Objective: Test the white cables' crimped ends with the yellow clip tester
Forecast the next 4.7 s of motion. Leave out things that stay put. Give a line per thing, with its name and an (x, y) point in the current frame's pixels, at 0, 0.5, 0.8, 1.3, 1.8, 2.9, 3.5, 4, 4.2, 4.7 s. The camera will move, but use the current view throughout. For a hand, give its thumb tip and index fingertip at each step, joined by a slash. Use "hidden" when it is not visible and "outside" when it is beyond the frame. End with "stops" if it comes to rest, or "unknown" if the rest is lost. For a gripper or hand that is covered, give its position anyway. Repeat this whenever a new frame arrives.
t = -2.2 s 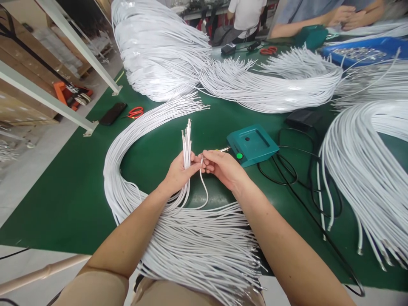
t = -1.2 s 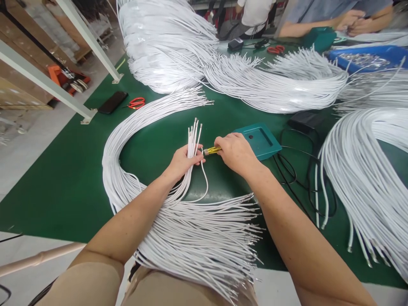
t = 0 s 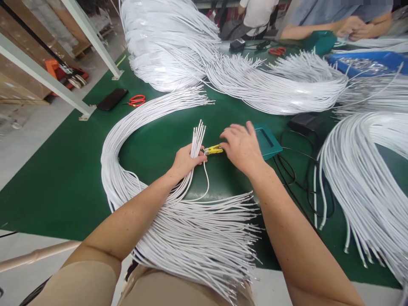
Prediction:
bunch of white cables: (194, 156) (188, 150) (190, 150) (204, 159) (195, 156) (196, 155) (193, 157) stops
yellow test clip: (214, 150) (218, 150) (222, 150) (222, 150) hidden hidden (213, 149) hidden hidden hidden
single white cable: hidden hidden hidden (215, 179) (209, 178) (209, 179) (205, 180) stops
left hand: (206, 158)/(204, 149) (202, 153)/(199, 144) (200, 145)/(200, 145) (215, 160)/(213, 158) (212, 160)/(201, 153) (211, 160)/(208, 145) (208, 158)/(207, 146) (209, 159)/(206, 149) (206, 157)/(205, 146) (208, 159)/(206, 150)
right hand: (224, 143)/(223, 139) (207, 158)/(205, 157) (197, 192)/(203, 198) (221, 144)/(225, 150) (213, 147)/(211, 152) (216, 146)/(212, 154) (217, 150)/(213, 151) (205, 145)/(211, 153) (212, 149)/(213, 154) (203, 144)/(210, 152)

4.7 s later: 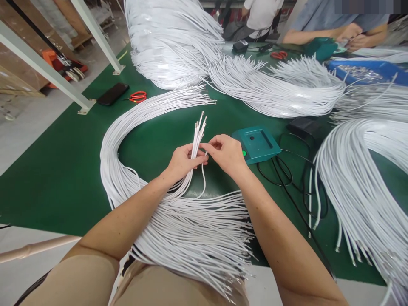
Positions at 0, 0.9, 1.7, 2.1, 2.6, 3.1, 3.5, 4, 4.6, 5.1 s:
left hand: (208, 157)/(206, 149) (207, 157)/(207, 143) (206, 154)/(203, 144) (207, 155)/(204, 145) (207, 159)/(204, 148) (204, 156)/(201, 144) (205, 150)/(204, 148) (212, 160)/(206, 156) (210, 159)/(200, 154) (210, 160)/(201, 156)
right hand: (204, 143)/(211, 151) (211, 146)/(209, 150) (220, 146)/(217, 145) (222, 148)/(218, 145) (222, 148)/(220, 148) (226, 140)/(226, 131) (200, 197)/(202, 201) (210, 147)/(213, 153) (212, 145)/(214, 154) (214, 142)/(210, 151)

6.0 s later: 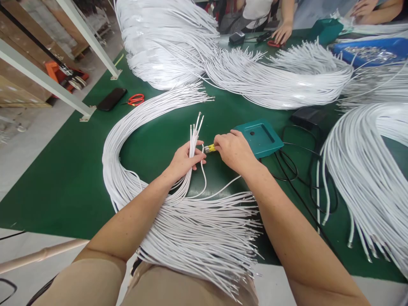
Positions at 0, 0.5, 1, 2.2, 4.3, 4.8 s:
bunch of white cables: (191, 155) (192, 156) (193, 156) (191, 152) (221, 190) (215, 189)
single white cable: (205, 176) (205, 176) (205, 177) (200, 157) hidden hidden
left hand: (206, 155)/(203, 144) (205, 157)/(201, 147) (207, 158)/(203, 148) (205, 154)/(202, 148) (237, 201)/(232, 198) (232, 195)/(228, 186)
right hand: (220, 144)/(217, 146) (225, 144)/(221, 148) (224, 145)/(220, 148) (194, 180)/(195, 183) unknown

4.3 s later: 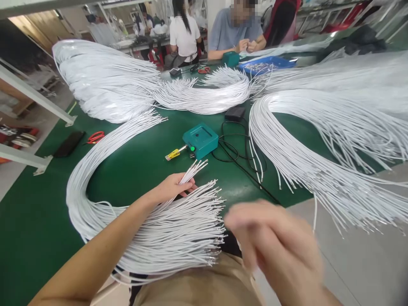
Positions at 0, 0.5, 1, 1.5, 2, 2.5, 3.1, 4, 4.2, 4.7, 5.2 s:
bunch of white cables: (182, 182) (176, 182) (162, 174) (170, 178) (187, 187) (174, 176) (156, 160) stops
single white cable: hidden hidden hidden hidden hidden (190, 185) (169, 173) (167, 173) (168, 173) (168, 176) (171, 178)
left hand: (194, 184)/(194, 185) (188, 180)/(188, 177) (171, 170)/(170, 164) (181, 177)/(176, 172) (202, 187)/(197, 185) (193, 176)/(188, 174) (171, 156)/(164, 157) (166, 155)/(165, 143) (167, 156)/(167, 147) (166, 157)/(166, 149) (168, 159)/(164, 152)

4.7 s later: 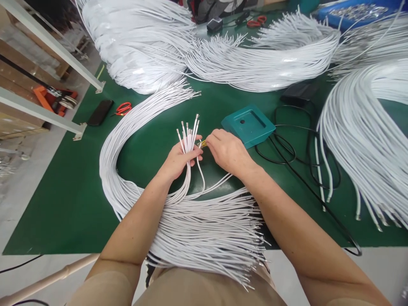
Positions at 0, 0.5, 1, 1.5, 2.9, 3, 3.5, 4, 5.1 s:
left hand: (203, 151)/(201, 138) (202, 151)/(197, 140) (201, 154)/(196, 143) (200, 155)/(196, 144) (199, 148)/(198, 144) (201, 152)/(200, 146) (207, 155)/(199, 155) (207, 155)/(195, 155) (201, 151)/(201, 143)
right hand: (212, 142)/(208, 144) (214, 139)/(212, 141) (214, 136)/(212, 139) (222, 126)/(223, 113) (206, 188)/(212, 193) (206, 181)/(211, 186) (202, 146)/(204, 150) (207, 134)/(205, 151) (204, 149)/(203, 154)

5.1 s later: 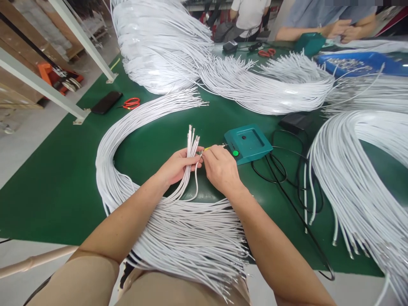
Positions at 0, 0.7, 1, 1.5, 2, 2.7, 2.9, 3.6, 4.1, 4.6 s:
left hand: (202, 158)/(203, 150) (200, 158)/(198, 149) (200, 159)/(199, 151) (196, 154)/(194, 146) (197, 150)/(198, 147) (204, 159)/(196, 157) (206, 160)/(196, 157) (204, 158)/(203, 144) (201, 156)/(200, 146) (200, 158)/(197, 149)
right hand: (206, 156)/(203, 161) (215, 149)/(212, 151) (214, 149)/(212, 150) (217, 144)/(217, 136) (193, 182)/(200, 189) (204, 149)/(205, 154) (208, 146)/(209, 156) (205, 148)/(204, 153) (210, 149)/(207, 148) (215, 148)/(213, 150)

